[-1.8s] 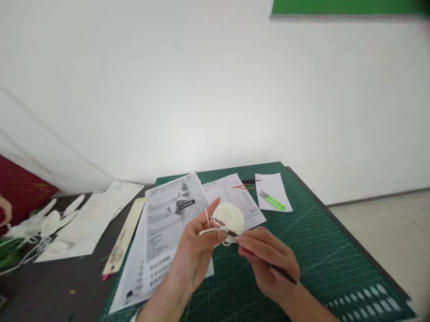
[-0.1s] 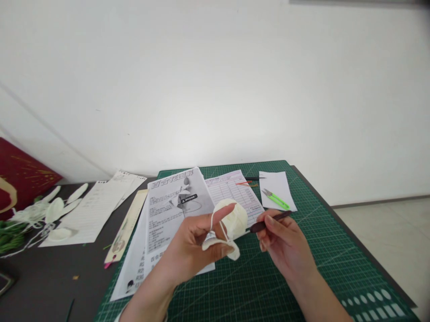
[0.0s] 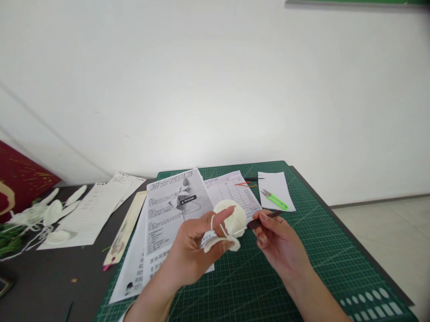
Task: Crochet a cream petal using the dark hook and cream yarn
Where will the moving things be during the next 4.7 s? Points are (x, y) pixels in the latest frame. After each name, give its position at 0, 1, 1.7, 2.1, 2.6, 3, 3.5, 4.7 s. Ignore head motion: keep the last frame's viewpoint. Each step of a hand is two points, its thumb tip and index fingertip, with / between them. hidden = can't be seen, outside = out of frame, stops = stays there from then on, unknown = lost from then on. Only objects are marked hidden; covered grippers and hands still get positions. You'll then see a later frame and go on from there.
dark crochet hook: (257, 223) (256, 221) (264, 253) (268, 231) (269, 234) (271, 240) (255, 220) (257, 225)
cream crocheted petal: (225, 242) (230, 236) (227, 233) (226, 239) (222, 257) (220, 267) (228, 236) (236, 238)
left hand: (234, 244)/(237, 213) (238, 236)/(232, 206) (230, 225)/(222, 197) (226, 235)/(226, 203) (220, 257)/(233, 218) (218, 268)/(234, 228) (237, 238)/(233, 206) (240, 242)/(244, 219)
right hand: (260, 215)/(256, 218) (260, 212)/(254, 216) (247, 246)/(241, 240) (263, 234)/(260, 229) (272, 236)/(267, 235) (277, 244)/(271, 244) (258, 215)/(251, 214) (241, 232)/(246, 225)

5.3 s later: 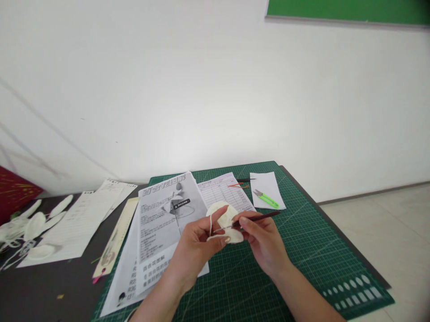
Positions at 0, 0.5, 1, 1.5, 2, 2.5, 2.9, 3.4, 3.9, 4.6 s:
dark crochet hook: (247, 222) (247, 218) (248, 218) (244, 260) (248, 230) (245, 227) (251, 229) (267, 242) (237, 277) (242, 264)
cream crocheted petal: (230, 235) (228, 233) (227, 235) (219, 234) (227, 241) (225, 260) (226, 265) (224, 258) (206, 235) (215, 232)
left hand: (234, 239)/(230, 213) (231, 237)/(229, 222) (229, 238)/(231, 223) (226, 230)/(221, 209) (225, 240)/(221, 203) (226, 261)/(231, 231) (226, 264)/(235, 231) (225, 255)/(233, 246) (213, 232)/(215, 210) (219, 226)/(214, 203)
right hand: (240, 220)/(237, 220) (243, 218)/(242, 213) (247, 215)/(242, 214) (239, 253)/(227, 243) (243, 232)/(242, 227) (248, 221)/(241, 228) (255, 223)/(248, 231) (256, 250)/(244, 250) (235, 275)/(217, 261) (238, 266)/(222, 253)

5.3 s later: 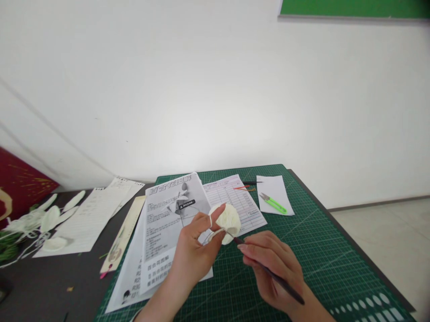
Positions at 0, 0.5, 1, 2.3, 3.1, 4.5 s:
dark crochet hook: (265, 267) (266, 230) (252, 223) (262, 238) (267, 247) (256, 261)
cream crocheted petal: (222, 235) (231, 249) (228, 234) (222, 253) (222, 274) (225, 236)
left hand: (224, 231)/(227, 215) (230, 250)/(229, 252) (229, 238)/(232, 211) (218, 254)/(229, 218) (213, 273)/(237, 235) (228, 231)/(226, 202)
right hand: (251, 260)/(241, 254) (267, 223)/(261, 229) (253, 219)/(246, 218) (261, 242)/(258, 238) (272, 250)/(267, 252) (248, 256)/(238, 250)

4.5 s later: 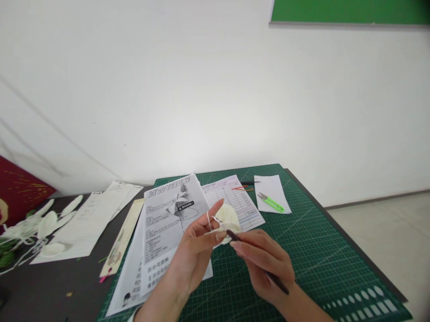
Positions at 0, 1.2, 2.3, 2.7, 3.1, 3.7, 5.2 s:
dark crochet hook: (254, 258) (265, 240) (263, 241) (263, 244) (249, 223) (247, 227) (254, 230)
cream crocheted petal: (224, 234) (225, 269) (222, 277) (216, 287) (226, 245) (237, 241) (237, 242)
left hand: (227, 230)/(224, 202) (217, 275)/(236, 236) (224, 275)/(241, 236) (223, 285)/(242, 245) (233, 244)/(232, 213) (240, 234)/(230, 208) (241, 247)/(240, 220)
right hand: (247, 253)/(236, 248) (266, 240)/(264, 243) (266, 244)/(261, 246) (271, 245)/(268, 247) (252, 220)/(248, 219) (236, 230)/(236, 224) (240, 235)/(244, 230)

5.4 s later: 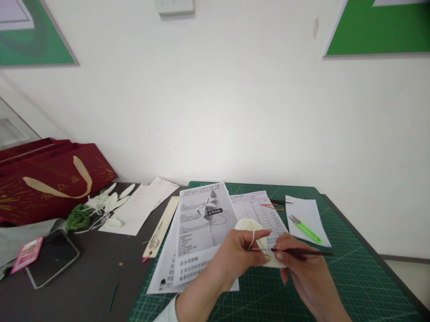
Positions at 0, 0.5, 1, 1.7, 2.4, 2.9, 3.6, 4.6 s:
dark crochet hook: (293, 251) (292, 251) (286, 246) (287, 243) stops
left hand: (279, 262)/(274, 237) (281, 264)/(272, 230) (277, 266)/(276, 238) (273, 264)/(274, 234) (272, 260)/(272, 228) (273, 266)/(273, 234) (272, 262)/(271, 236) (273, 262)/(271, 230)
right hand: (276, 254)/(281, 250) (274, 252)/(278, 249) (284, 242)/(279, 241) (286, 243)/(284, 239) (287, 240)/(283, 236) stops

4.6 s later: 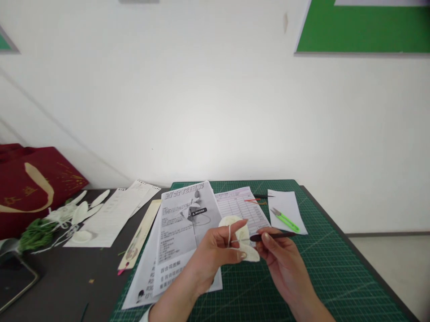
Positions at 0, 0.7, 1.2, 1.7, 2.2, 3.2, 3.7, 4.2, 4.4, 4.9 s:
dark crochet hook: (265, 237) (266, 236) (262, 238) (260, 239) (265, 241) (262, 236) (267, 237) (275, 255) (269, 240) (273, 239)
cream crocheted petal: (248, 253) (251, 254) (252, 252) (249, 251) (250, 250) (252, 250) (250, 248) (244, 245) (246, 247) (253, 264)
left hand: (251, 259)/(251, 227) (254, 258)/(251, 226) (252, 258)/(251, 227) (253, 256)/(249, 224) (251, 253)/(246, 222) (254, 252)/(249, 249) (249, 248)/(249, 227) (247, 241)/(241, 217) (248, 250)/(246, 224) (253, 264)/(253, 237)
right hand: (264, 234)/(263, 232) (265, 234)/(263, 232) (259, 238)/(257, 236) (251, 245)/(253, 238) (255, 244)/(257, 238) (263, 234)/(259, 231) (261, 234)/(261, 232) (260, 252)/(262, 249) (266, 239)/(264, 236) (274, 233)/(269, 240)

